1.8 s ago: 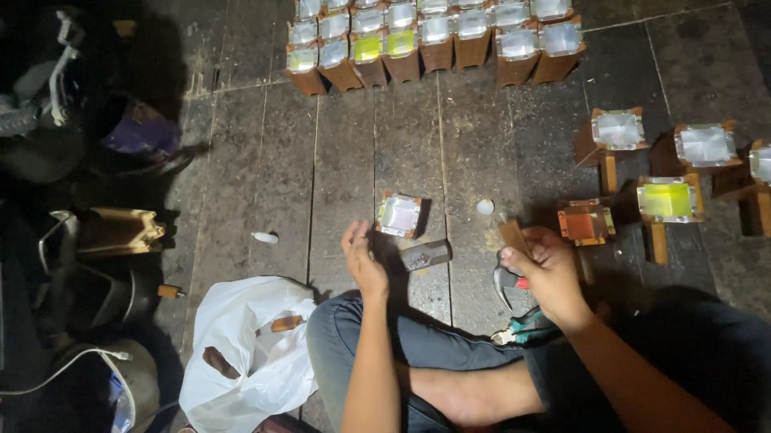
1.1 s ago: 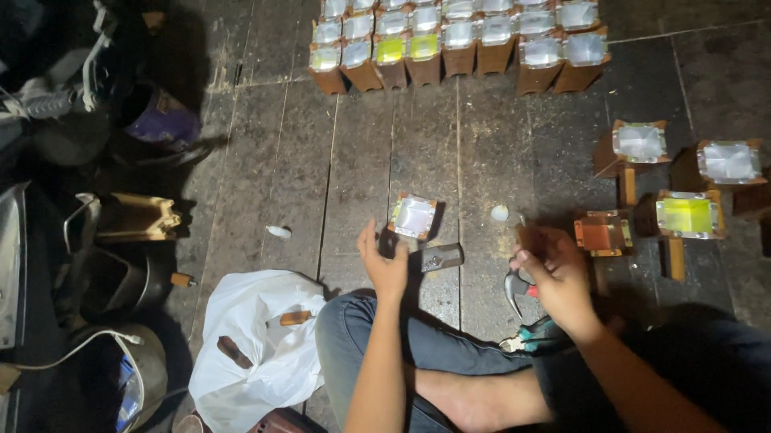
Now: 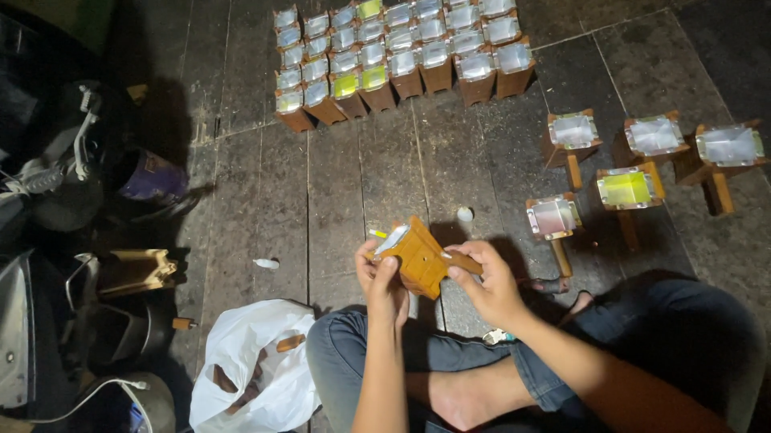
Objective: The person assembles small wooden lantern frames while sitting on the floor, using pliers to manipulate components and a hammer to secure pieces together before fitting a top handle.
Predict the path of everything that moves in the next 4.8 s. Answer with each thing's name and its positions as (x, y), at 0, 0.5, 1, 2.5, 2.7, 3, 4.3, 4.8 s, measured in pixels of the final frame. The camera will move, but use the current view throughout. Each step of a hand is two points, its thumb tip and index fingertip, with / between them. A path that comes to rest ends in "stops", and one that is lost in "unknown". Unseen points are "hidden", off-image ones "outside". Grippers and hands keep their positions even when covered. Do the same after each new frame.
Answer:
wooden lantern box with metal lining: (413, 256) (415, 269) (407, 275) (408, 281) (407, 283) (409, 285) (405, 303) (403, 309)
wooden handle with screw tip: (466, 261) (475, 275) (475, 282) (463, 292) (464, 293) (461, 299) (452, 319) (452, 324)
left hand: (393, 255)/(375, 242) (374, 270)/(371, 231) (367, 266)/(379, 241) (417, 277)/(390, 237) (416, 281)/(395, 240) (424, 288)/(403, 245) (400, 296)/(391, 269) (401, 309)/(386, 275)
right hand: (452, 269)/(460, 250) (460, 282)/(467, 264) (459, 287)/(463, 271) (456, 299)/(444, 278) (456, 300)/(446, 281) (455, 291)/(447, 305) (438, 307)/(465, 322) (437, 315)/(459, 331)

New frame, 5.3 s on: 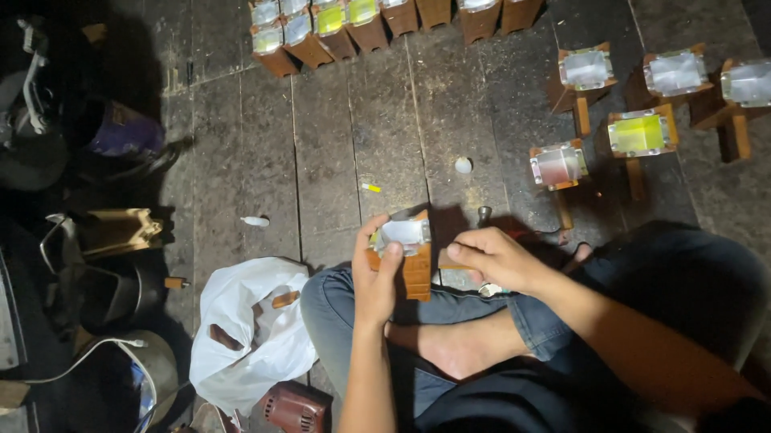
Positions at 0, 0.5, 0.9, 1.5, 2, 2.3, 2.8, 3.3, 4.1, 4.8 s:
wooden lantern box with metal lining: (404, 251) (408, 253) (407, 254) (412, 255) (417, 255) (425, 255) (427, 255) (425, 255) (445, 254) (438, 253)
wooden handle with screw tip: (459, 259) (466, 247) (457, 243) (465, 237) (473, 237) (485, 238) (484, 238) (479, 241) (503, 232) (490, 234)
left hand: (397, 240)/(384, 217) (390, 226)/(394, 210) (366, 225)/(387, 217) (370, 223)/(392, 218) (381, 224)/(396, 218) (394, 224)/(405, 218) (389, 223)/(401, 217) (385, 219)/(406, 214) (407, 220)/(417, 214) (397, 220)/(411, 212)
right hand: (452, 249)/(452, 264) (463, 240)/(458, 213) (467, 252)/(459, 227) (472, 246)/(469, 229) (469, 246)/(470, 223) (478, 225)/(476, 211) (482, 238)/(487, 202) (477, 253)/(470, 232) (490, 231)/(496, 207) (491, 244)/(484, 230)

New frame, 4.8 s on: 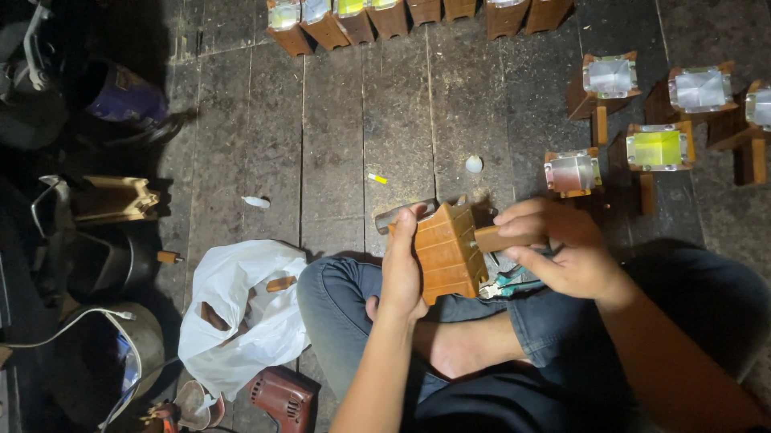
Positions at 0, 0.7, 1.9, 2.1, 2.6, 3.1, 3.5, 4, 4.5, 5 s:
wooden lantern box with metal lining: (447, 250) (445, 250) (441, 253) (438, 249) (439, 252) (436, 256) (432, 251) (432, 251) (436, 249) (437, 247)
wooden handle with screw tip: (507, 236) (508, 237) (503, 238) (497, 231) (499, 236) (496, 244) (494, 237) (490, 235) (495, 230) (495, 230)
left hand: (409, 212)/(422, 206) (404, 211)/(417, 206) (406, 215)/(418, 209) (394, 213)/(409, 207) (399, 216)/(413, 209) (401, 221)/(412, 213) (389, 218)/(406, 209) stops
right hand: (506, 246)/(501, 231) (507, 248)/(506, 221) (509, 237)/(507, 217) (505, 242)/(510, 204) (499, 249)/(506, 210) (514, 234)/(513, 241) (506, 245)/(506, 215) (505, 242)/(503, 223) (505, 240)/(509, 209) (512, 238)/(522, 191)

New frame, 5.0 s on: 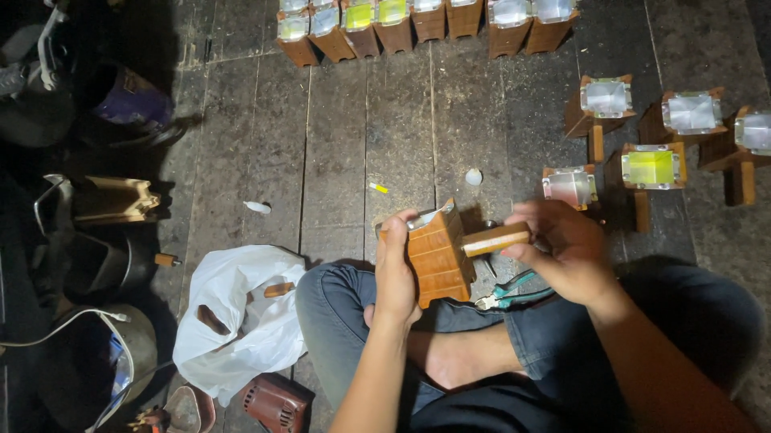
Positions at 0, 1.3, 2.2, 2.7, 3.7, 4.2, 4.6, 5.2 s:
wooden lantern box with metal lining: (437, 254) (438, 255) (436, 256) (435, 255) (432, 253) (435, 256) (431, 265) (437, 271)
wooden handle with screw tip: (495, 239) (498, 243) (498, 245) (494, 243) (498, 252) (492, 247) (487, 266) (497, 281)
left hand: (392, 222)/(410, 213) (397, 219)/(415, 215) (400, 218)/(416, 213) (398, 218)/(414, 215) (421, 233)/(420, 213) (402, 218)/(408, 212) (401, 223)/(415, 221) (405, 223)/(424, 221)
right hand: (511, 247)/(522, 202) (501, 275)/(508, 227) (501, 261)/(510, 217) (502, 261)/(505, 219) (506, 255)/(501, 226) (489, 264)/(503, 213) (483, 282)/(490, 247) (485, 300)/(502, 263)

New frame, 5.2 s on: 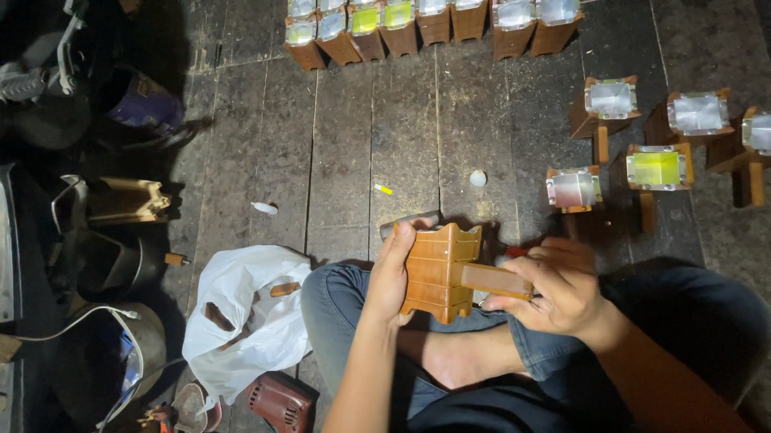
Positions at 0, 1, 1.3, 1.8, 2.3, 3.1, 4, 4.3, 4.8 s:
wooden lantern box with metal lining: (438, 272) (442, 268) (448, 276) (461, 287) (474, 286) (470, 273) (463, 265) (463, 274) (467, 308)
wooden handle with screw tip: (496, 280) (502, 283) (469, 281) (502, 294) (520, 297) (542, 276) (538, 280) (543, 280) (558, 294)
left hand: (408, 223)/(426, 222) (407, 248)/(425, 218) (410, 236)/(447, 227) (430, 238)/(464, 228) (442, 239)/(469, 248) (443, 307)/(448, 264) (424, 289)/(442, 245) (435, 306)/(445, 255) (443, 356)/(449, 292)
right hand: (485, 299)/(501, 263) (526, 316)/(526, 268) (540, 319)/(541, 266) (504, 320)/(496, 274) (508, 323)/(516, 285) (526, 286)/(526, 260) (505, 290)/(521, 267) (516, 290)/(534, 269) (522, 307)/(540, 278)

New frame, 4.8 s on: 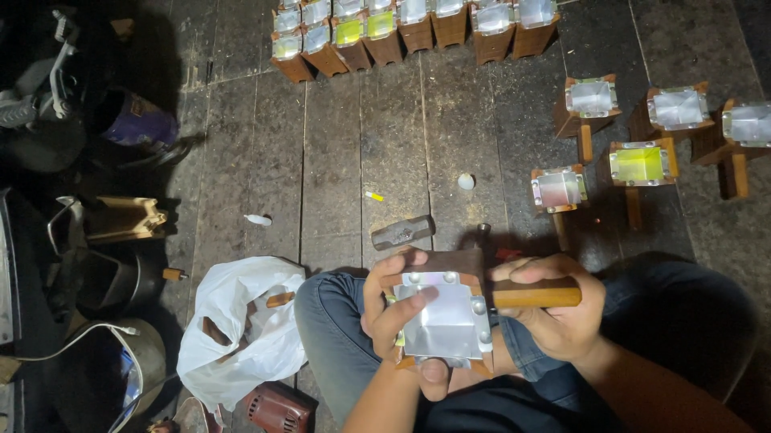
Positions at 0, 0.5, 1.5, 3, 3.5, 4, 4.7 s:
wooden lantern box with metal lining: (441, 312) (444, 306) (447, 262) (423, 285) (427, 293) (434, 290) (434, 285)
wooden handle with screw tip: (536, 293) (535, 286) (504, 241) (467, 296) (467, 300) (476, 300) (478, 297)
left hand: (416, 359)/(424, 296) (425, 362)/(430, 285) (405, 250)/(419, 235) (407, 303)/(399, 247) (410, 313)/(402, 253) (421, 313)/(411, 252) (421, 305)/(412, 244)
right hand: (502, 308)/(518, 278) (503, 299)/(515, 271) (509, 250)/(509, 227) (448, 296)/(457, 295) (459, 302)/(465, 296) (461, 294)/(469, 299) (464, 301)/(464, 292)

